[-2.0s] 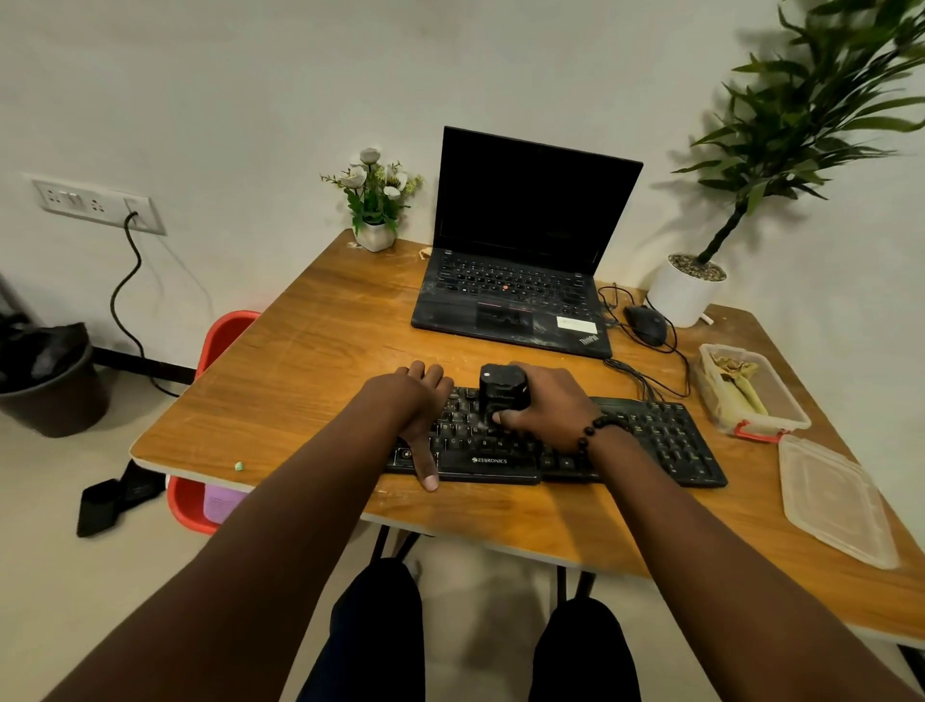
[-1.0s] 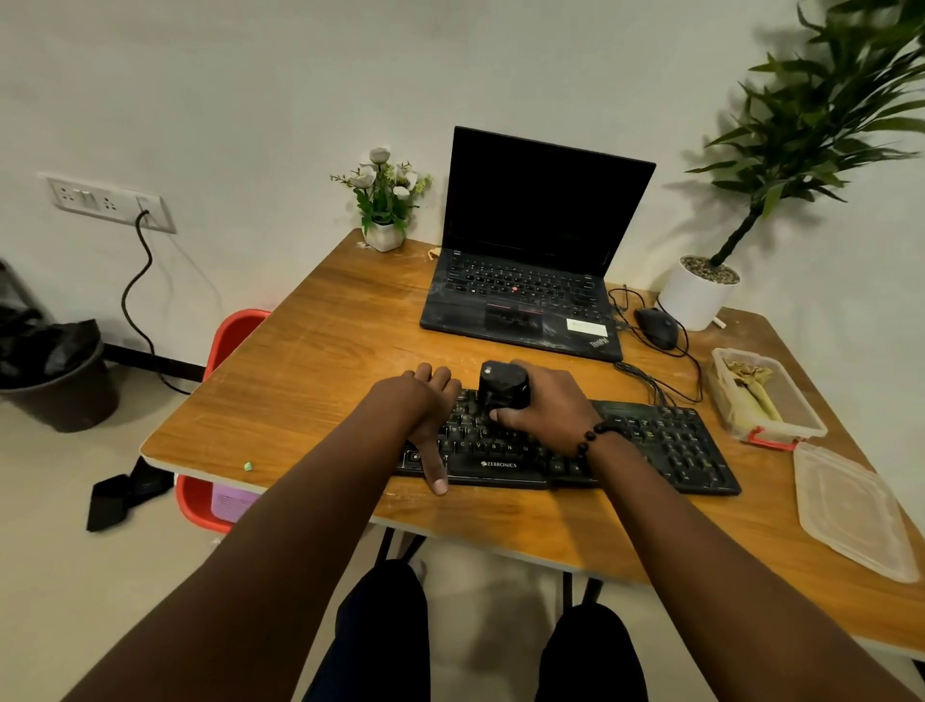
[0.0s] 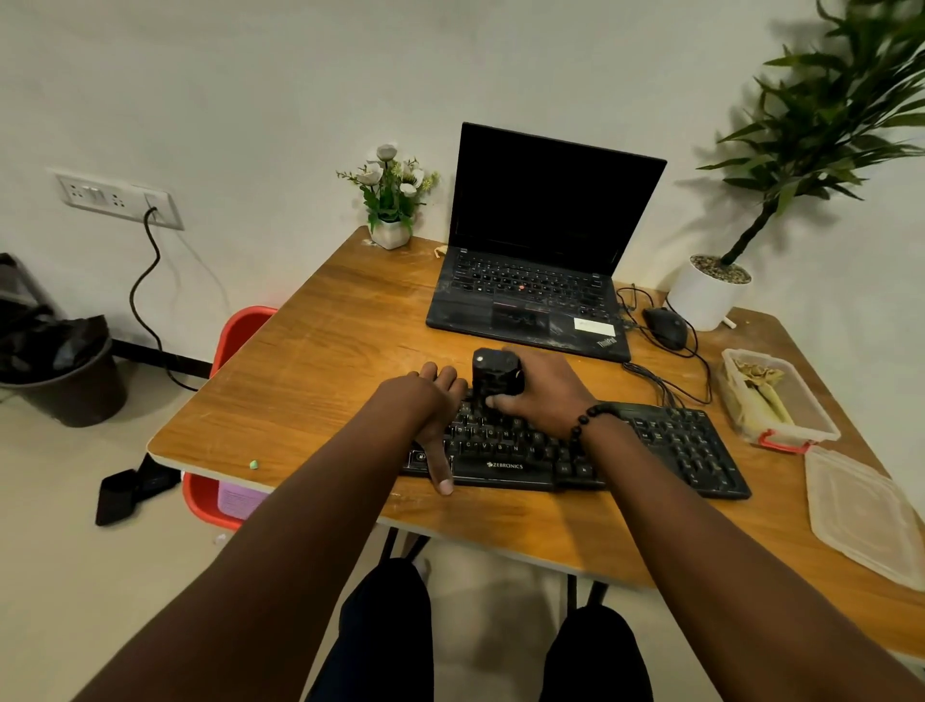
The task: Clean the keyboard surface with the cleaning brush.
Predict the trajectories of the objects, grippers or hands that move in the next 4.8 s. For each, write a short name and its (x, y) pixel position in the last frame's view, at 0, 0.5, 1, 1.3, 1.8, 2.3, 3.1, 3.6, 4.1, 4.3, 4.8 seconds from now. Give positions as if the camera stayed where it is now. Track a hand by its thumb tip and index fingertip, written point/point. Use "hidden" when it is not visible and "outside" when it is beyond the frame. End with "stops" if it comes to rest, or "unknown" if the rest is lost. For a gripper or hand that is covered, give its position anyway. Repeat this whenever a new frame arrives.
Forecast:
black handheld cleaning brush: (496, 378) (506, 365) (493, 365) (495, 367) (507, 365) (508, 365) (504, 380) (528, 369) (562, 371) (563, 363) (482, 370)
left hand: (443, 485)/(457, 382) (444, 489)/(458, 382) (444, 489)/(459, 381) (442, 490)/(460, 379) (442, 488)/(461, 378) (443, 489)/(461, 380) (444, 488)/(462, 379) (443, 489)/(461, 380) (441, 488)/(462, 379) (444, 488)/(462, 379) (414, 479)/(423, 371)
right hand: (492, 401)/(496, 371) (493, 384)/(501, 353) (487, 388)/(492, 355) (490, 389)/(494, 357) (500, 387)/(504, 354) (500, 388)/(505, 355) (496, 395)/(500, 364) (522, 389)/(525, 353) (553, 396)/(560, 357) (551, 386)/(562, 342) (480, 392)/(481, 362)

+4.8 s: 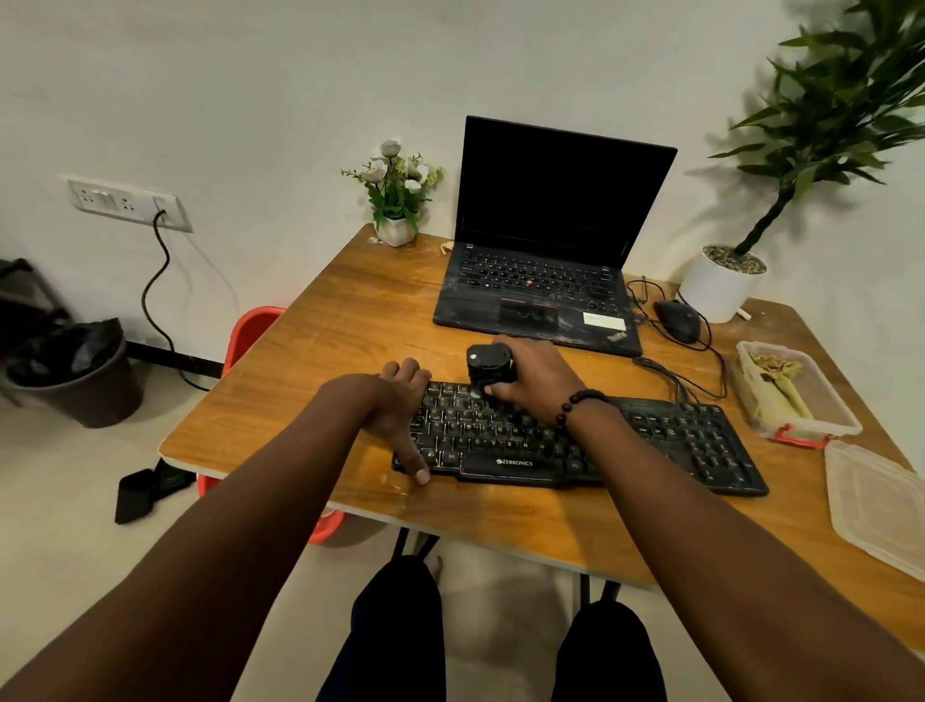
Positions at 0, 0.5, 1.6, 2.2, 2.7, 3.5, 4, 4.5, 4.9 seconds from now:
black handheld cleaning brush: (490, 368) (480, 365) (469, 366) (465, 361) (469, 357) (451, 360) (448, 362) (433, 358) (435, 364)
left hand: (423, 478)/(431, 369) (432, 481)/(420, 368) (430, 479)/(414, 362) stops
right hand: (488, 390)/(488, 360) (478, 389)/(477, 361) (467, 388)/(466, 357) (464, 382)/(465, 349) (465, 381)/(466, 347) (449, 382)/(450, 352) (448, 382)/(446, 354) (443, 377)/(437, 348) (443, 382)/(437, 355)

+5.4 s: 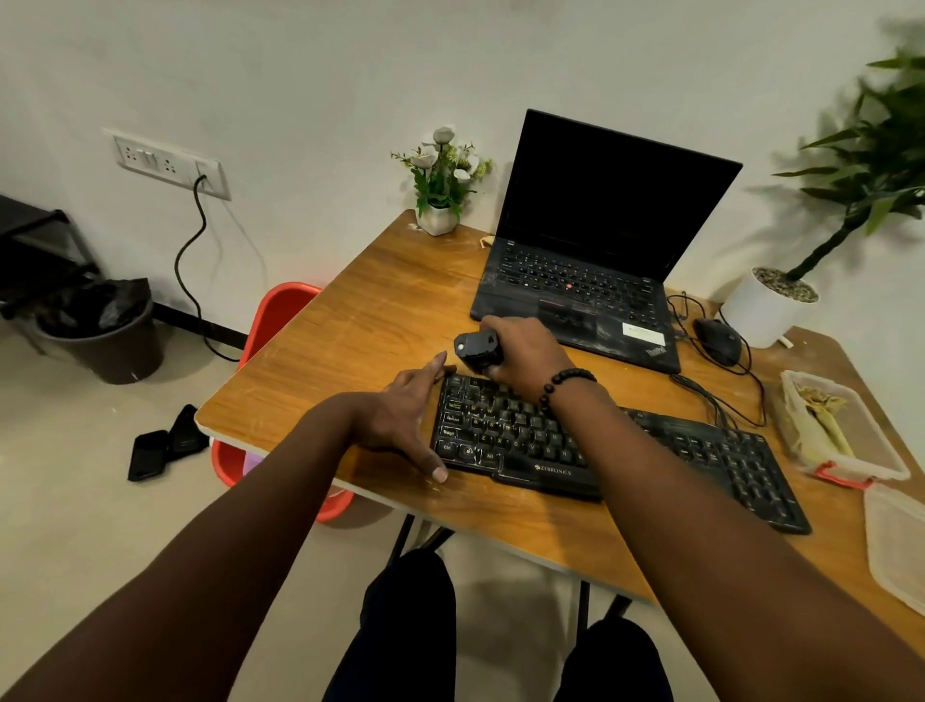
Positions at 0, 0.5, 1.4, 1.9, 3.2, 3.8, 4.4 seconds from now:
black handheld cleaning brush: (478, 352) (475, 348) (465, 375) (464, 393) (465, 403) (454, 390) (471, 373)
left hand: (446, 481)/(445, 348) (450, 478)/(445, 352) (454, 478)/(455, 371) (454, 480)/(455, 373) (456, 481)/(454, 367) (454, 480)/(463, 381) (455, 481)/(456, 371)
right hand: (480, 371)/(479, 342) (471, 375)/(477, 347) (456, 402)/(456, 367) (457, 420)/(454, 387) (456, 432)/(454, 393) (444, 421)/(443, 385) (461, 401)/(462, 363)

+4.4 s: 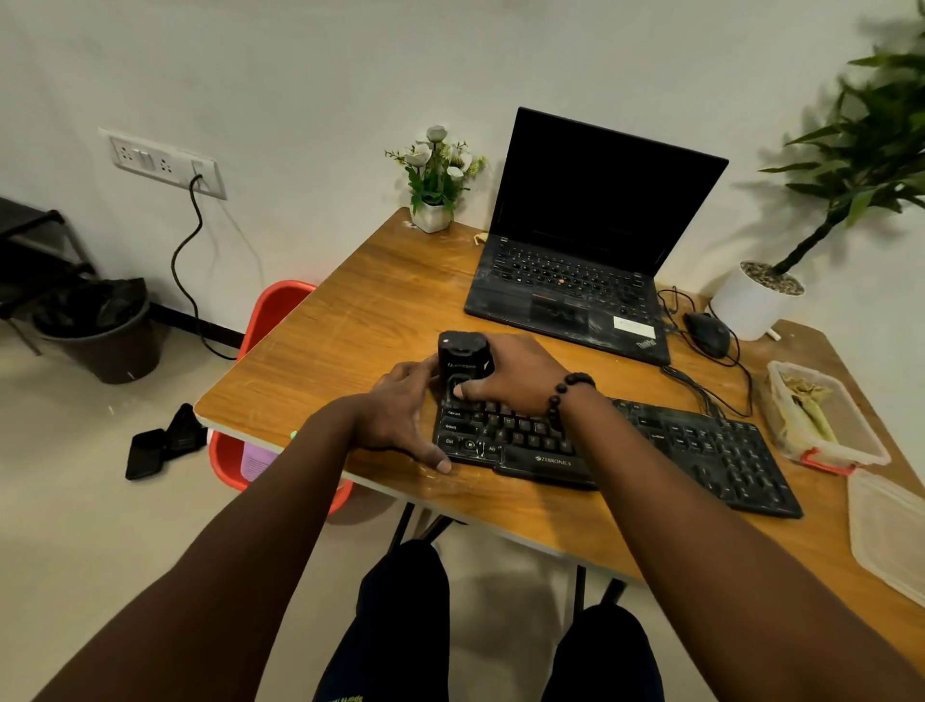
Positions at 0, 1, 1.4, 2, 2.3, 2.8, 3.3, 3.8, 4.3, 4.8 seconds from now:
black handheld cleaning brush: (464, 363) (489, 402) (507, 381) (512, 410) (502, 372) (489, 383) (511, 377) (493, 380) (511, 376) (534, 362)
left hand: (449, 469)/(450, 363) (453, 469)/(445, 351) (457, 476)/(468, 352) (476, 474)/(469, 355) (475, 473)/(468, 353) (475, 475)/(466, 364) (474, 472)/(465, 355) (475, 474)/(465, 359) (475, 473)/(466, 356) (473, 472)/(480, 357)
right hand: (454, 390)/(455, 354) (481, 433)/(478, 395) (490, 406)/(494, 362) (495, 436)/(496, 394) (487, 395)/(494, 362) (483, 410)/(482, 383) (510, 402)/(509, 377) (488, 404)/(490, 376) (508, 402)/(510, 375) (521, 387)/(525, 357)

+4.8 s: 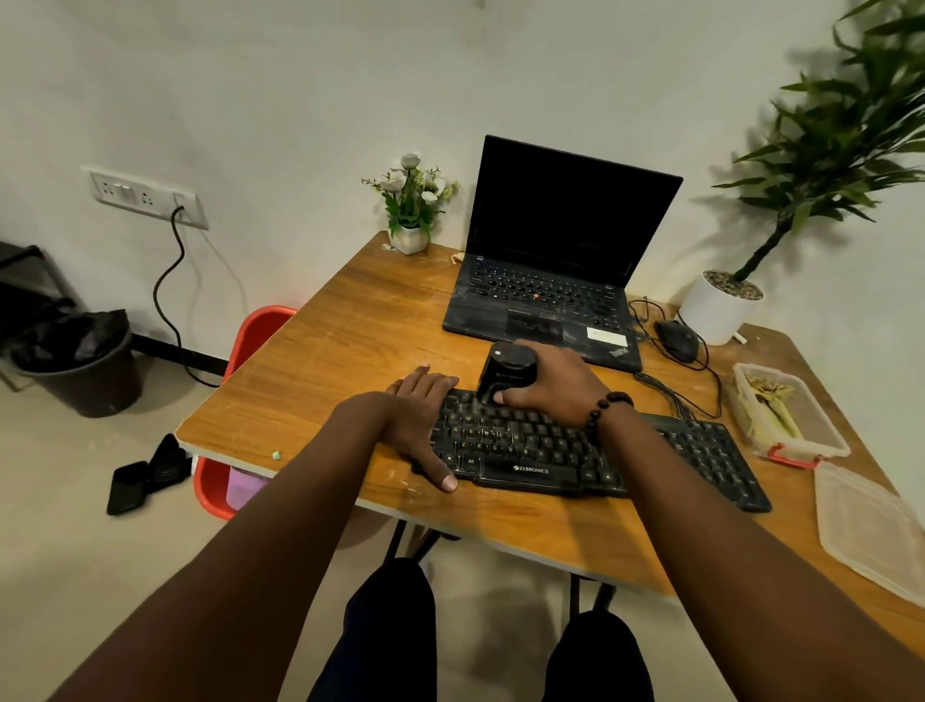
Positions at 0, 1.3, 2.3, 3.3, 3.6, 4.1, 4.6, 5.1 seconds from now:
black handheld cleaning brush: (507, 372) (524, 379) (505, 388) (511, 416) (517, 420) (534, 387) (550, 386) (541, 390)
left hand: (453, 482)/(458, 371) (463, 487)/(472, 383) (463, 485)/(470, 383) (462, 487)/(471, 384) (462, 488)/(472, 384) (483, 485)/(481, 380) (496, 494)/(500, 391) (497, 494)/(503, 390)
right hand: (496, 397)/(499, 368) (510, 407)/(514, 373) (502, 414)/(499, 384) (501, 440)/(499, 407) (507, 445)/(502, 409) (518, 412)/(520, 376) (535, 404)/(541, 373) (528, 411)/(535, 375)

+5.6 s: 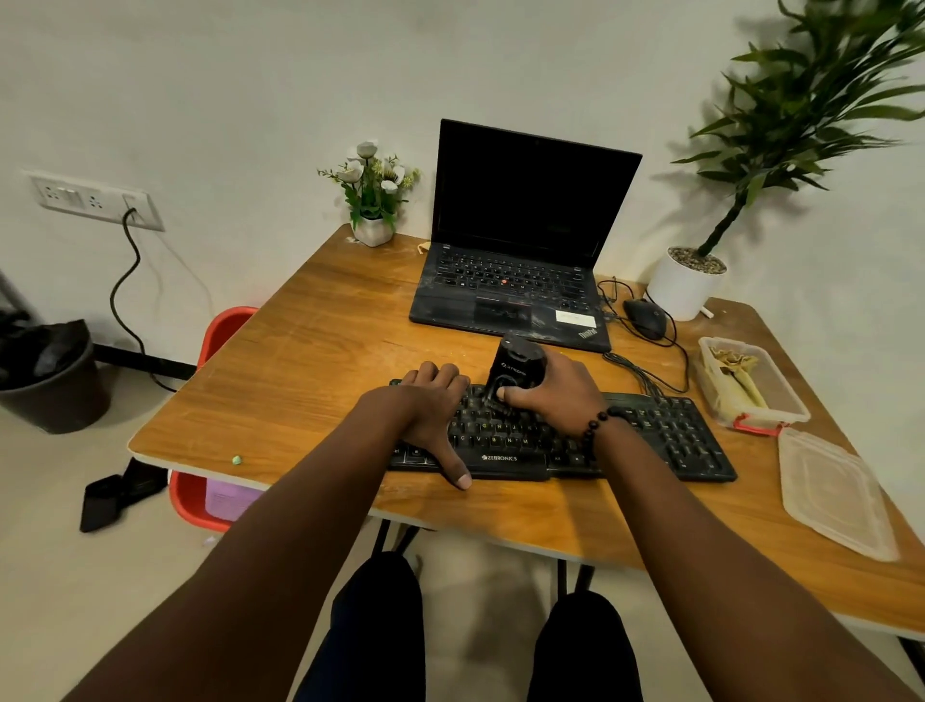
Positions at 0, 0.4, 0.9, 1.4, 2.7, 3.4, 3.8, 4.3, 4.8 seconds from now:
black handheld cleaning brush: (516, 371) (527, 358) (535, 385) (539, 390) (578, 421) (602, 411) (642, 429) (656, 434) (635, 476)
left hand: (465, 485)/(468, 380) (465, 485)/(468, 379) (464, 486)/(468, 381) (463, 485)/(468, 380) (508, 490)/(501, 382) stops
right hand: (497, 392)/(513, 353) (509, 382)/(522, 349) (520, 406)/(527, 370) (524, 416)/(529, 383) (567, 451)/(563, 416) (594, 438)/(592, 409) (638, 455)/(631, 415) (634, 447)/(654, 420) (603, 476)/(636, 470)

